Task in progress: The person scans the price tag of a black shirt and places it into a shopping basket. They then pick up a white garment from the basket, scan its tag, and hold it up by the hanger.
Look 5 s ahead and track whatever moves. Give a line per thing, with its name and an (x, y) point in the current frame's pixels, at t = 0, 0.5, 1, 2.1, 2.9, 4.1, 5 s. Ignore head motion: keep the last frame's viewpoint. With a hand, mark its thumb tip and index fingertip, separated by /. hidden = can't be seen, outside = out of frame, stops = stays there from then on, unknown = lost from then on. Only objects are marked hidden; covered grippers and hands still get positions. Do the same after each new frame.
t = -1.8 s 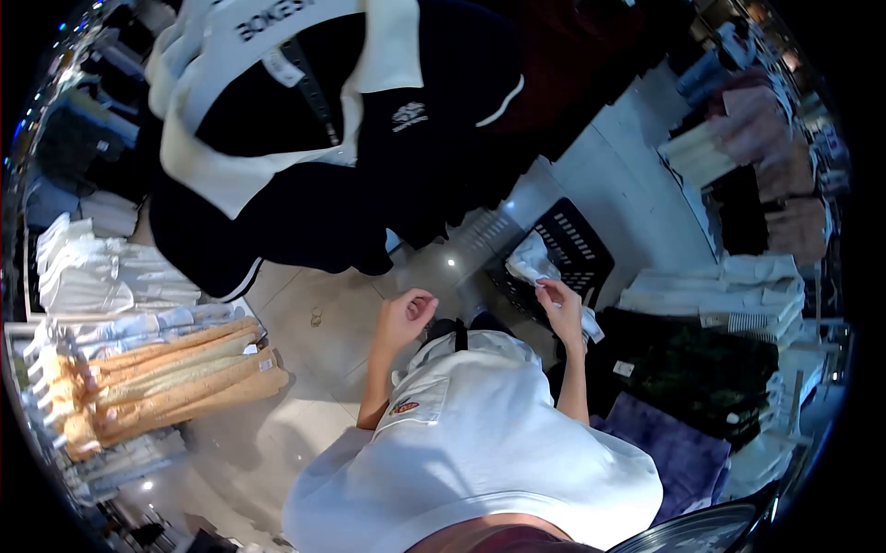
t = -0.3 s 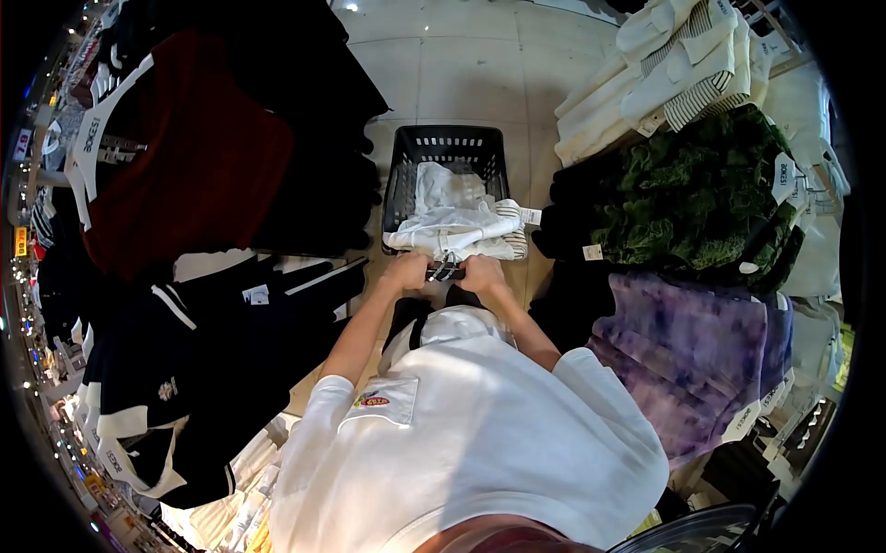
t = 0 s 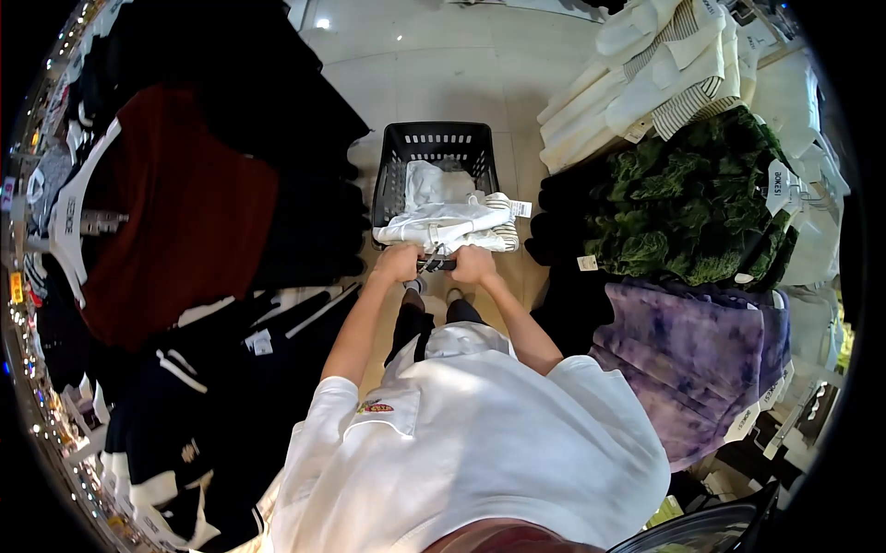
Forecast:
black shopping basket: (438, 184) (440, 106) (467, 59) (526, 18) outside (620, 17) (654, 31)
white buttoned vest on hanger: (443, 217) (439, 139) (459, 86) (510, 32) (545, 3) (605, 16) (642, 28)
left hand: (410, 268)/(421, 258) (401, 177)/(413, 171) (416, 105)/(424, 103) (459, 28)/(463, 29) outside (579, 1)/(577, 2) (624, 14)/(622, 16)
right hand: (449, 272)/(452, 264) (435, 190)/(445, 189) (443, 126)/(453, 127) (483, 39)/(487, 45) (520, 9)/(525, 17) (586, 10)/(588, 17) (625, 22)/(626, 29)

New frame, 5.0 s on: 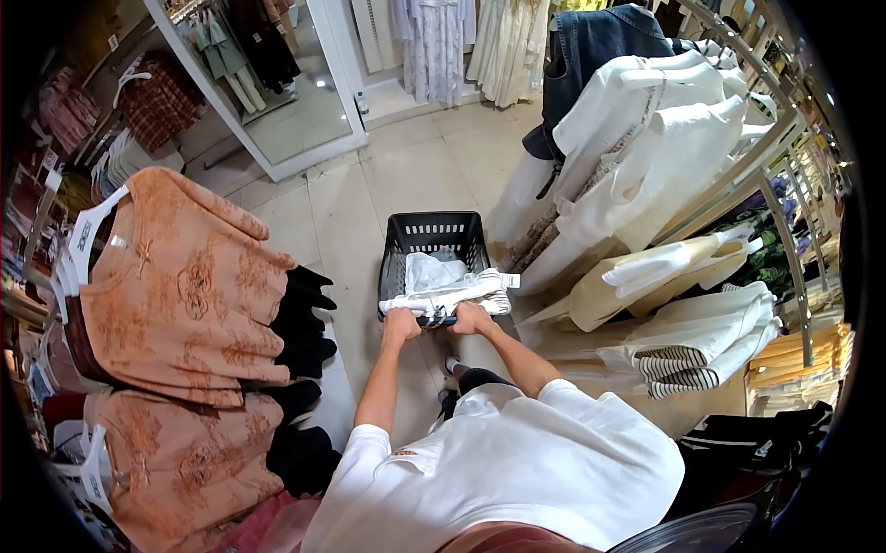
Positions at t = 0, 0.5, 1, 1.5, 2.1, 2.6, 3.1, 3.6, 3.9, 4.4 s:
black shopping basket: (435, 263) (435, 175) (439, 125) (441, 90) (463, 75) (494, 68) (519, 68) (532, 62) (534, 63) (546, 65)
white buttoned vest on hanger: (439, 289) (432, 237) (429, 196) (433, 161) (453, 140) (471, 130) (488, 125) (505, 117) (511, 115) (517, 118)
left hand: (409, 323)/(406, 320) (389, 266)/(387, 265) (378, 213)/(379, 213) (389, 161)/(390, 163) (418, 133)/(419, 134) (436, 117)/(436, 120) (453, 106)/(455, 109) (479, 97)/(481, 100) (487, 99)/(488, 102) (497, 99)/(498, 102)
right hand: (450, 329)/(456, 320) (426, 274)/(435, 271) (409, 224)/(418, 227) (409, 176)/(417, 183) (429, 148)/(436, 155) (445, 131)/(449, 139) (458, 115)/(461, 124) (478, 106)/(482, 114) (485, 105)/(488, 112) (496, 99)/(495, 109)

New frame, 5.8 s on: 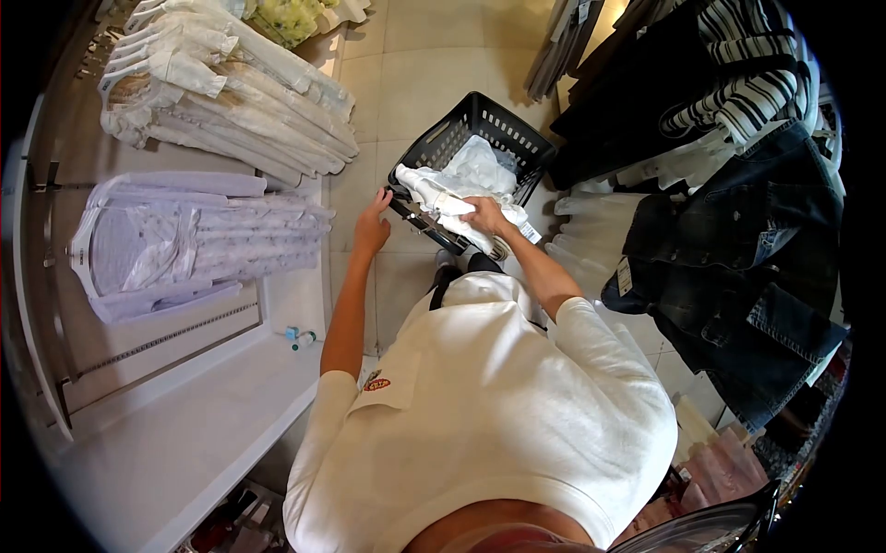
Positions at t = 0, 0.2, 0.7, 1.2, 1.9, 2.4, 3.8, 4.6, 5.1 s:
black shopping basket: (472, 169) (470, 168) (459, 199) stops
white buttoned vest on hanger: (457, 196) (455, 195) (468, 165) (520, 156) (529, 196) (532, 194) (528, 99) (529, 76) (609, 181)
left hand: (384, 222)/(391, 191) (381, 223)/(390, 192) (383, 223)/(391, 192) (387, 199)/(392, 178) (518, 135)/(506, 109) (521, 146)/(506, 123) outside outside outside
right hand: (463, 217)/(462, 202) (471, 216)/(468, 200) (514, 169)/(515, 154) (590, 156)/(590, 145) (613, 193)/(606, 177) (612, 200)/(606, 167) (549, 204)/(552, 184) (638, 169)/(631, 154) (724, 323)/(722, 295)

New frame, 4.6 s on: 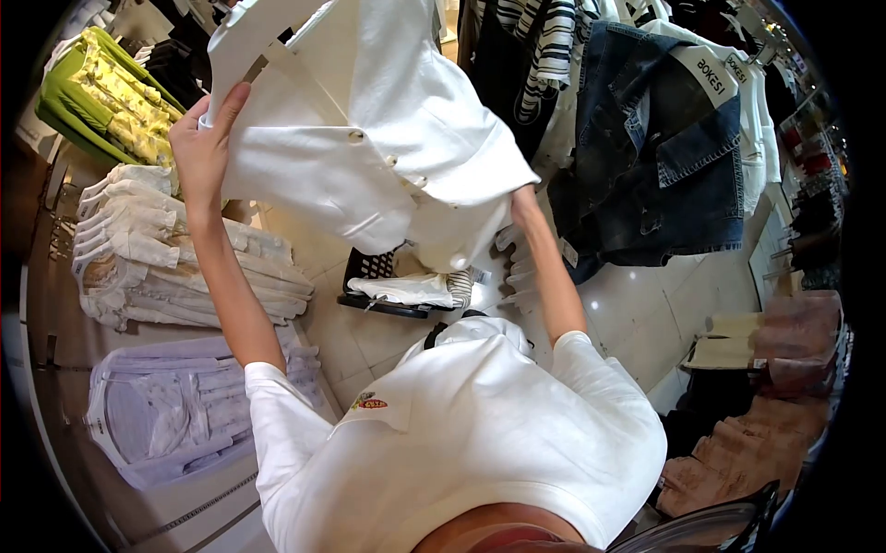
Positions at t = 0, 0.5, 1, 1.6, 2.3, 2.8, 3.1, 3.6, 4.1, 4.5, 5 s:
white buttoned vest on hanger: (381, 145) (450, 171) (558, 245) (581, 244) (550, 272) (526, 263) (501, 258) (512, 261) (525, 287) (512, 280) (517, 278)
left hand: (247, 87)/(244, 93) (287, 87)/(288, 89) (430, 115)/(430, 111) (532, 147)/(513, 140) (516, 265)/(514, 246) (473, 241)/(454, 220) (411, 197)/(403, 179) (425, 208)/(419, 184) (418, 241)/(421, 228) (404, 244)/(402, 230) (423, 267)/(418, 248)
right hand: (509, 161)/(502, 156) (639, 203)/(625, 189) (715, 341)/(711, 323) (642, 332)/(647, 316) (567, 360)/(564, 332) (561, 299)/(574, 273) (568, 289)/(569, 280) (559, 329)/(565, 297) (554, 339)/(553, 301) (517, 394)/(509, 355) (535, 349)/(511, 340)

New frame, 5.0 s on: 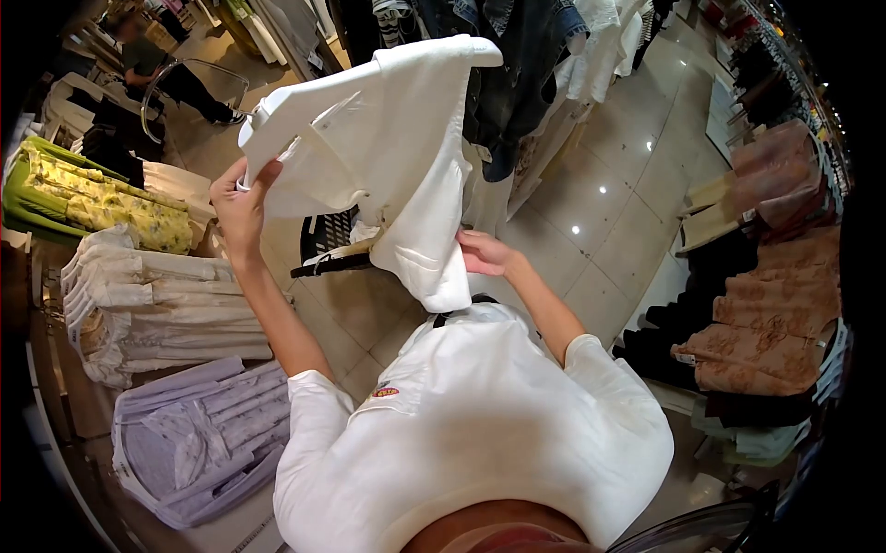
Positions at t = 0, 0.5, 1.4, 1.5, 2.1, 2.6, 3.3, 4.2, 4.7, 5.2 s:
white buttoned vest on hanger: (385, 159) (394, 171) (410, 181) (412, 179) (377, 168) (384, 165) (378, 156) (379, 161) (422, 185) (452, 187)
left hand: (276, 161)/(271, 152) (292, 172)/(285, 155) (297, 183)/(293, 167) (296, 180)/(292, 166) (273, 172)/(269, 168) (277, 164)/(273, 161) (304, 165)/(298, 163) (310, 168)/(308, 168) (367, 183)/(363, 189) (423, 225)/(407, 192)
right hand: (456, 234)/(434, 237) (459, 256)/(449, 229) (473, 267)/(458, 231) (462, 281)/(445, 245) (444, 252)/(437, 234) (489, 214)/(477, 215) (435, 221)/(432, 211) (447, 234)/(455, 225) (481, 215)/(489, 205) (480, 213)/(489, 204)

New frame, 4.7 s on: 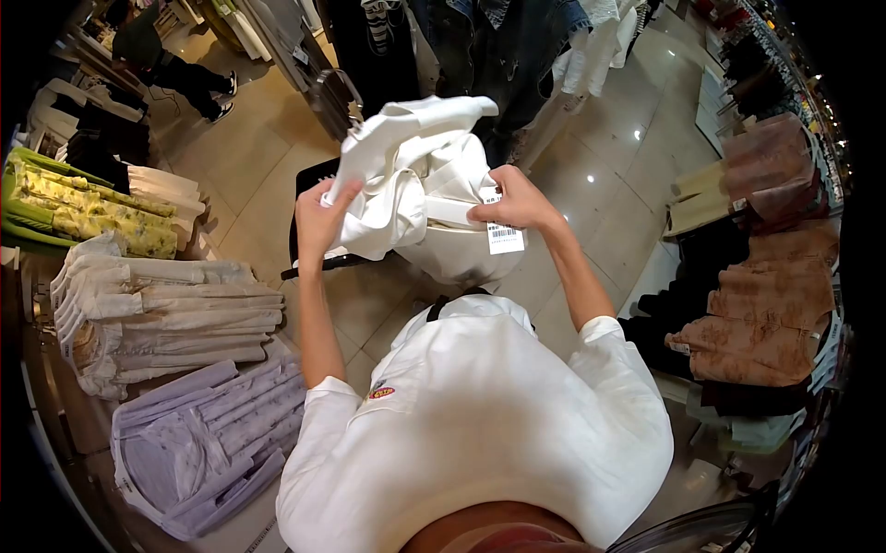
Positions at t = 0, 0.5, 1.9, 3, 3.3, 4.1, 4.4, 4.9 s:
white buttoned vest on hanger: (415, 184) (446, 186) (414, 186) (392, 201) (388, 200) (390, 208) stops
left hand: (357, 184)/(353, 189) (416, 225)/(399, 191) (367, 212)/(343, 184) (369, 220)/(344, 181) (376, 220)/(352, 186) (383, 221)/(357, 182) stops
right hand: (476, 214)/(484, 203) (477, 213)/(485, 203) (482, 204)/(479, 161) (457, 181)/(459, 155) (434, 166)/(451, 137) (435, 186)/(429, 150) (432, 177)/(434, 137) (446, 194)/(442, 153)

